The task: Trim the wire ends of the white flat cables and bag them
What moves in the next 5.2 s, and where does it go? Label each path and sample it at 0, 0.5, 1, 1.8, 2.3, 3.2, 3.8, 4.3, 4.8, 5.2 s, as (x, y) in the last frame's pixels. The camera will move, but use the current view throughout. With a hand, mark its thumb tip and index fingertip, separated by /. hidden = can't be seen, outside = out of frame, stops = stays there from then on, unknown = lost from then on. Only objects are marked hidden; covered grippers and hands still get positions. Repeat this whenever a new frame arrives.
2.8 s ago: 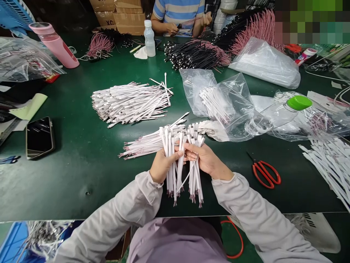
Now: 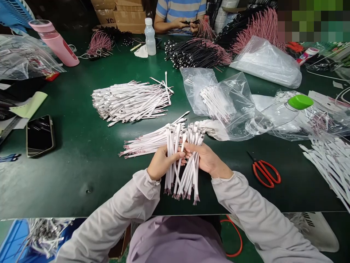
bundle of white flat cables: (185, 161) (186, 161) (187, 160) (190, 163) (191, 165) (199, 187) (260, 156) (223, 107) (220, 104) (220, 104)
small bunch of white flat cables: hidden hidden hidden hidden hidden (171, 170) (179, 173) (178, 171) (180, 168) (180, 171)
single white flat cable: hidden hidden (167, 189) (176, 198) (176, 200) (175, 201) (177, 182) (178, 178) (181, 175) (174, 184)
left hand: (188, 153)/(184, 154) (188, 153)/(185, 153) (185, 156)/(179, 162) (184, 155)/(184, 154) (184, 152)/(182, 152) (184, 161)/(176, 158) (192, 160)/(190, 156) (191, 160)/(191, 156) (191, 158)/(193, 157) (195, 165)/(191, 175)
right hand: (184, 144)/(183, 144) (188, 138)/(183, 139) (188, 138)/(189, 137) (183, 144)/(182, 143) (182, 146)/(184, 146) (186, 163)/(183, 161) (235, 140)/(245, 125) (233, 107)/(236, 100) (189, 148)/(185, 150) (183, 153)/(178, 157)

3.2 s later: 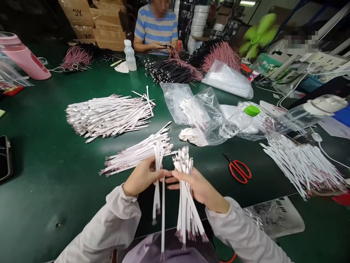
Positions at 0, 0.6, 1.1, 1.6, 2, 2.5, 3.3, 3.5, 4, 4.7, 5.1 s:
bundle of white flat cables: (186, 196) (233, 158) (200, 118) (197, 115) stops
small bunch of white flat cables: (157, 183) (165, 184) (165, 182) (166, 179) (166, 182) (173, 175) (220, 139) (212, 129) (222, 142) (200, 130) (200, 130)
single white flat cable: (163, 216) (164, 195) (165, 190) (167, 186) (160, 197) (164, 198) (165, 192) (167, 197) (168, 204) (168, 185) (160, 160)
left hand: (170, 171)/(162, 170) (176, 169)/(175, 165) (176, 169)/(176, 165) (176, 168)/(177, 166) (179, 174)/(176, 184) (181, 179)/(188, 180) (179, 169)/(183, 176) (178, 170)/(179, 175) (182, 176)/(181, 175) (160, 154)/(158, 160) (158, 154)/(153, 161)
right hand: (171, 173)/(168, 172) (212, 145)/(218, 132) (207, 118)/(208, 111) (173, 158)/(170, 160) (167, 163)/(163, 168) (173, 158)/(172, 161) (212, 123)/(209, 127) (207, 110)/(203, 111) (212, 124)/(209, 128) (159, 170)/(161, 166) (162, 160)/(163, 164)

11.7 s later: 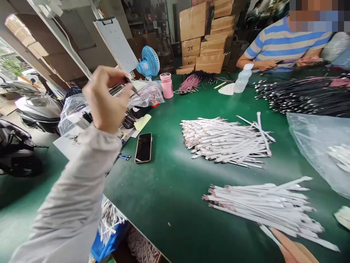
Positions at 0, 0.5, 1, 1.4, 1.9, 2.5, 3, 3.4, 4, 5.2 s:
single white flat cable: hidden outside outside (278, 261) outside outside outside outside outside outside
utility knife: (131, 86) outside outside hidden outside outside outside outside outside outside
left hand: (135, 86)/(123, 77) outside outside outside outside outside outside outside outside outside

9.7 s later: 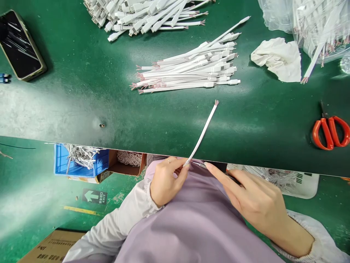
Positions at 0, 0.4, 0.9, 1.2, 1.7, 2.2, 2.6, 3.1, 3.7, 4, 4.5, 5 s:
single white flat cable: (203, 134) (210, 117) (250, 136) (216, 129) (219, 141) (216, 137) (223, 96) (228, 94) (231, 88) (253, 100) (254, 110) (244, 82)
utility knife: (219, 169) (282, 127) (290, 126) stops
bundle of white flat cables: (188, 68) (188, 68) (188, 68) (188, 68) (188, 68) (188, 68) (201, 65) (197, 68) (193, 65) (201, 68) (206, 160) (195, 117)
left hand: (187, 165)/(192, 163) (186, 158)/(193, 157) (191, 138)/(198, 133) (197, 132)/(192, 132) (232, 107)/(213, 110) (223, 95)/(209, 102) (204, 37)/(209, 43) (207, 53)/(202, 45) (185, 84)/(183, 58) (190, 83)/(191, 79) (226, 161)/(226, 145) (232, 102)/(220, 101)
right hand: (231, 175)/(211, 164) (289, 132)/(284, 121) unknown

